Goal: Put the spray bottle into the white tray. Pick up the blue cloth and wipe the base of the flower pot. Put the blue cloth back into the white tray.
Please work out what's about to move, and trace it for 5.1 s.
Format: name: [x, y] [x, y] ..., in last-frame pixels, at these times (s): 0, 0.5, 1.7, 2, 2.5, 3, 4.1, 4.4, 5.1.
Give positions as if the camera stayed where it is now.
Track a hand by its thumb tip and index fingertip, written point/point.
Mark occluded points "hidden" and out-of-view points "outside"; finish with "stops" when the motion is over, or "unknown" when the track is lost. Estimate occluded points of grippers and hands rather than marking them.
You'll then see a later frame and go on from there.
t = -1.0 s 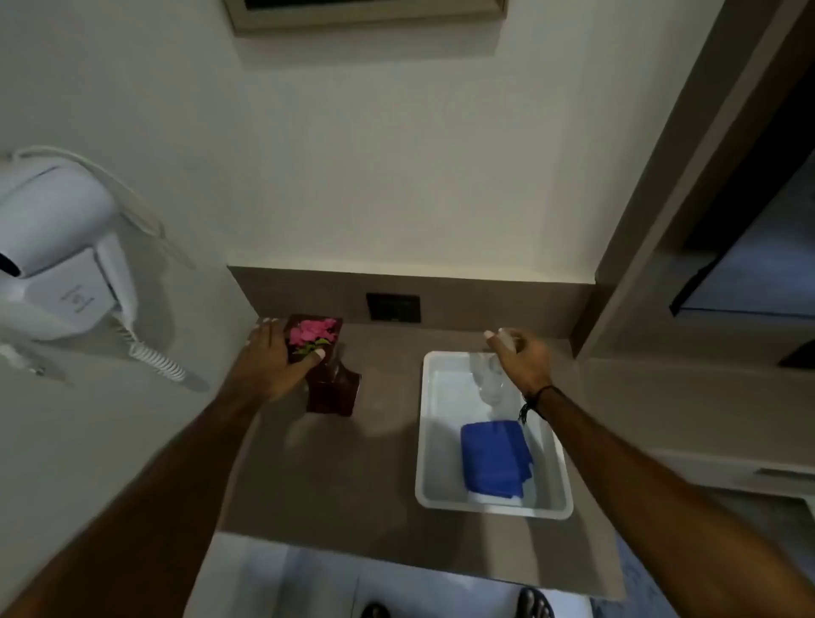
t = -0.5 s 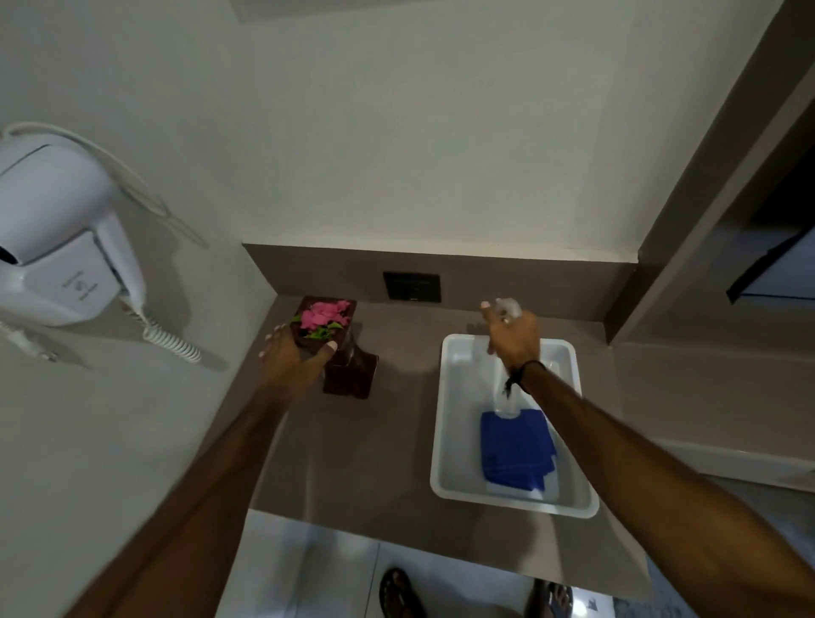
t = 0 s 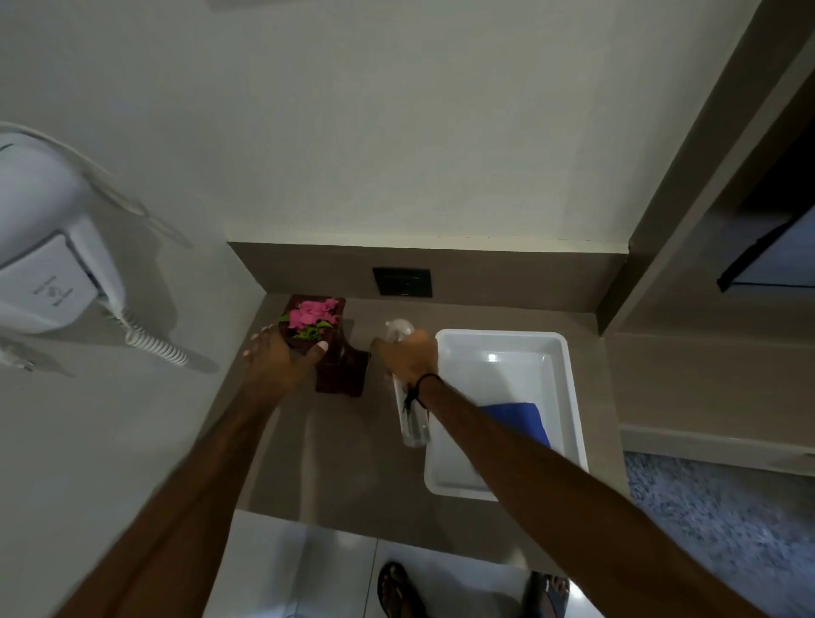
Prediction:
clear spray bottle: [409, 392] [504, 354] [511, 350] stops
blue cloth: [520, 423] [520, 423] [465, 398] [379, 342] [359, 340] [346, 343] [358, 352] [360, 348] [437, 400]
left hand: [324, 342]/[293, 334] [325, 341]/[296, 334] [335, 338]/[312, 335] [329, 340]/[306, 326] [329, 344]/[293, 336] [329, 336]/[296, 335] [324, 342]/[288, 346] [331, 338]/[290, 335] [404, 396]/[406, 399]
right hand: [371, 339]/[389, 345] [494, 312]/[495, 326] [462, 386]/[466, 379] [374, 346]/[381, 341] [360, 373]/[357, 352] [346, 369]/[336, 356] [364, 375]/[363, 352] [365, 364]/[365, 356] [441, 402]/[434, 378]

